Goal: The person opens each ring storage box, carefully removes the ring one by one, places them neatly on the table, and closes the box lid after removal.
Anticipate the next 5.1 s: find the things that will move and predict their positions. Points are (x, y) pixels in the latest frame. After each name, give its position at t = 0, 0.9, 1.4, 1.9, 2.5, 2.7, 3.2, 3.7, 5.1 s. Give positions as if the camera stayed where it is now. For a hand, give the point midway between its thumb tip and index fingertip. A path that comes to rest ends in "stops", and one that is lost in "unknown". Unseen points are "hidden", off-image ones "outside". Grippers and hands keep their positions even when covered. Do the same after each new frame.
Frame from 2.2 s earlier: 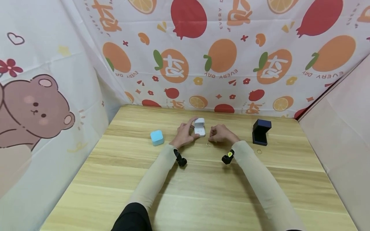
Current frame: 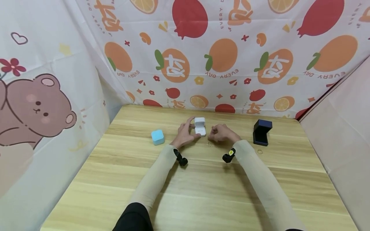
left hand: (187, 126) (187, 125) (187, 124) (185, 125) (181, 125) (179, 125) (175, 126) (168, 125) (146, 137)
right hand: (201, 138) (196, 129) (194, 128) (194, 127) (191, 123) (190, 124) (188, 122) (182, 122) (164, 129)

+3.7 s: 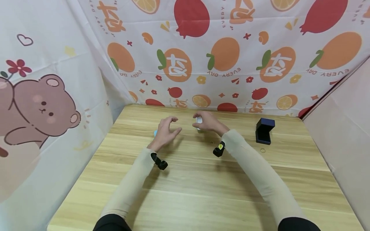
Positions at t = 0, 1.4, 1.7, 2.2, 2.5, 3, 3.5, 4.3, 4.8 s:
left hand: (170, 124) (148, 136) stops
right hand: (184, 121) (166, 128) (163, 129) (156, 133) (155, 133) (153, 133) (151, 135) stops

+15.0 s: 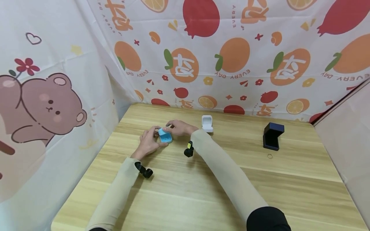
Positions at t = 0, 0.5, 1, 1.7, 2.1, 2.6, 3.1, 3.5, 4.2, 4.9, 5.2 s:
right hand: (154, 128) (156, 124) (163, 126) (164, 132) (162, 135) stops

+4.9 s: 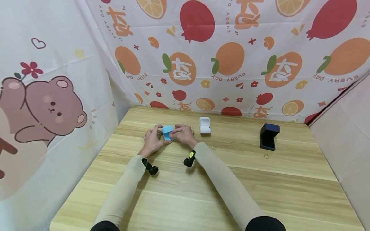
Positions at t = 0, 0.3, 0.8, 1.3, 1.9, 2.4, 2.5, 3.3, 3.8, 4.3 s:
small thin metal ring: hidden hidden hidden (172, 135) (174, 135) (174, 140) (173, 140) stops
right hand: (160, 135) (160, 136) (160, 135) (162, 134) (164, 136) (164, 141) (163, 142) stops

